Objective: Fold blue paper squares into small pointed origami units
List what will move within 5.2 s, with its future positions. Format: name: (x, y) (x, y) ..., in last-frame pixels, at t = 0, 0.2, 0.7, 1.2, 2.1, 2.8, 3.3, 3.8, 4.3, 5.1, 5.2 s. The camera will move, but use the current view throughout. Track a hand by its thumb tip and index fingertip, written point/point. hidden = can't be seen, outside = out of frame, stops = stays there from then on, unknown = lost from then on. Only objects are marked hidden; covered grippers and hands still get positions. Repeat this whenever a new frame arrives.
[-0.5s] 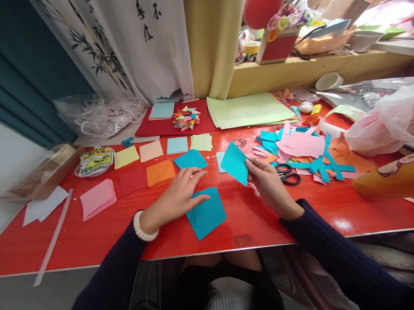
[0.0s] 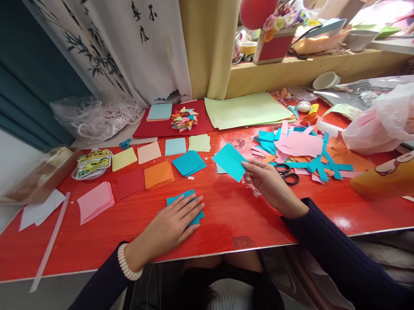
blue paper square: (230, 162) (221, 170) (205, 159) (207, 171) (210, 173) (209, 173) (210, 174) (208, 177) (210, 177) (210, 172) (210, 173)
left hand: (200, 227)/(208, 204) (202, 212)/(207, 185) (206, 165)/(206, 167) (210, 169)/(204, 161) (210, 170)/(205, 178) (209, 170)/(205, 177) (210, 171)/(204, 180) (218, 183)/(212, 190) (211, 182)/(200, 191) (210, 177)/(197, 187) (210, 178)/(197, 188)
right hand: (242, 163)/(244, 169) (232, 172)/(234, 173) (215, 170)/(211, 166) (213, 176)/(213, 179) (214, 173)/(223, 186) (214, 176)/(216, 179) (214, 179)/(215, 180) (214, 182)/(214, 185) (218, 180)/(216, 180) (217, 180)/(219, 183) (218, 182)/(223, 187)

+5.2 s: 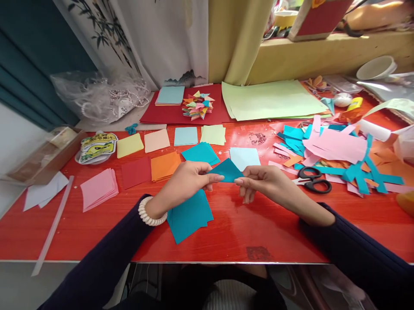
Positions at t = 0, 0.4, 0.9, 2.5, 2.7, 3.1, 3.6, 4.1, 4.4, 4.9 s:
blue paper square: (228, 171) (209, 162) (233, 182) (223, 188) (222, 190) (225, 186) (236, 171) (242, 166) (240, 171) (240, 177)
left hand: (228, 177)/(211, 187) (205, 167)/(195, 178) (225, 170)/(231, 166) unknown
right hand: (237, 183)/(242, 189) (255, 163)/(255, 172) (237, 188)/(228, 179) (232, 185)/(223, 184) (232, 187)/(227, 189) (236, 185)/(225, 180) (247, 172)/(243, 171) (247, 170)/(239, 169) (247, 173)/(235, 174) (243, 175)/(240, 183)

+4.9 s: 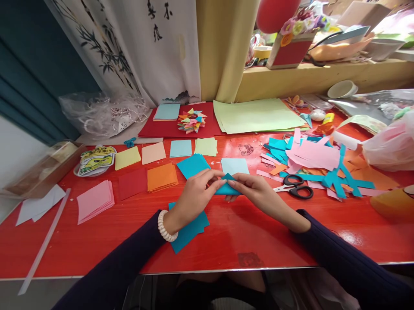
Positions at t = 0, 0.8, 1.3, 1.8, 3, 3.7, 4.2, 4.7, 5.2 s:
blue paper square: (228, 185) (224, 187) (224, 186) (231, 197) (222, 199) (220, 199) (222, 199) (225, 194) (221, 197)
left hand: (225, 181)/(227, 180) (221, 177)/(223, 183) (221, 178)/(224, 183) (226, 202)/(227, 199) (221, 189)/(224, 195) (216, 194)/(218, 195) (219, 194)/(216, 193) (222, 204)/(223, 199) (221, 224)/(225, 207)
right hand: (230, 184)/(228, 191) (226, 188)/(225, 193) (227, 188)/(227, 194) (230, 195)/(238, 203) (227, 194)/(231, 202) (237, 217)/(223, 209) (242, 225)/(227, 210) (240, 219)/(228, 208) (241, 214)/(229, 208)

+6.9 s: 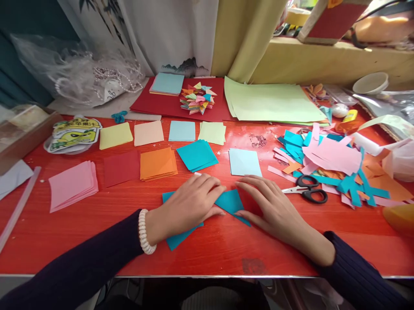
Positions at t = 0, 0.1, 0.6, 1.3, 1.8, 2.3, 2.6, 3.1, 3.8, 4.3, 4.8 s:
blue paper square: (231, 204) (232, 208) (229, 217) (228, 201) (225, 193) (224, 194) (225, 193) (225, 193) (227, 195) (231, 195) (235, 200)
left hand: (225, 212)/(228, 192) (227, 212)/(230, 195) (219, 208)/(217, 211) (216, 205)/(223, 194) (215, 209)/(225, 206) (215, 213)/(228, 210) (216, 214)/(226, 209) (216, 213)/(226, 209) (218, 215)/(225, 210) (209, 212)/(228, 213) (211, 207)/(220, 209)
right hand: (240, 213)/(236, 188) (240, 212)/(235, 188) (246, 206)/(229, 199) (244, 220)/(231, 216) (234, 209)/(231, 209) (234, 205)/(231, 202) (234, 203)/(235, 205) (233, 202)/(235, 204) (239, 206)/(241, 204) (247, 204)/(253, 202) (252, 207)/(241, 207)

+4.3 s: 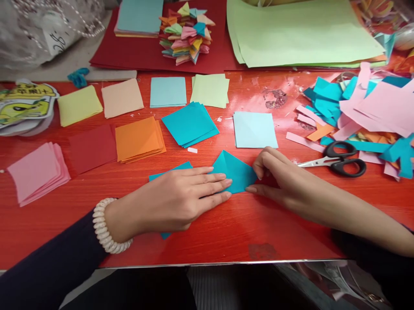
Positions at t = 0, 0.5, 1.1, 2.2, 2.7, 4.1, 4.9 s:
left hand: (204, 198)/(230, 196) (207, 191)/(220, 192) (216, 204)/(226, 194) (219, 209)/(226, 201) (220, 208)/(225, 199) (218, 205)/(228, 197) (220, 212)/(228, 206)
right hand: (254, 182)/(262, 180) (262, 187)/(247, 188) (251, 201)/(242, 202) (249, 196)/(243, 187) (254, 203)/(238, 193) (251, 193)/(242, 193) (240, 193)/(241, 190)

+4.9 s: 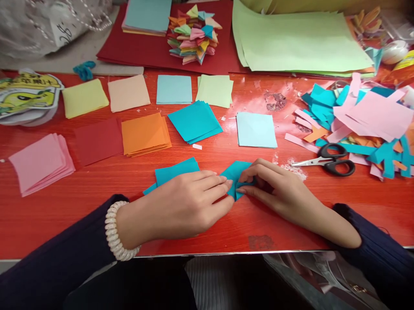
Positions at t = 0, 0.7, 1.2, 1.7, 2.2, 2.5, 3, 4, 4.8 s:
left hand: (225, 204)/(231, 199) (225, 207)/(231, 198) (219, 202)/(231, 200) (215, 187)/(226, 177) (218, 193)/(230, 183) (219, 197)/(231, 188) (219, 199)/(230, 192) (222, 201)/(233, 192) (214, 197)/(234, 192)
right hand: (242, 188)/(243, 185) (252, 205)/(242, 196) (269, 189)/(258, 186) (257, 203)/(251, 193) (254, 210)/(243, 201) (257, 204)/(243, 203) (245, 190)/(239, 188) (253, 203)/(242, 194) (248, 195)/(238, 173)

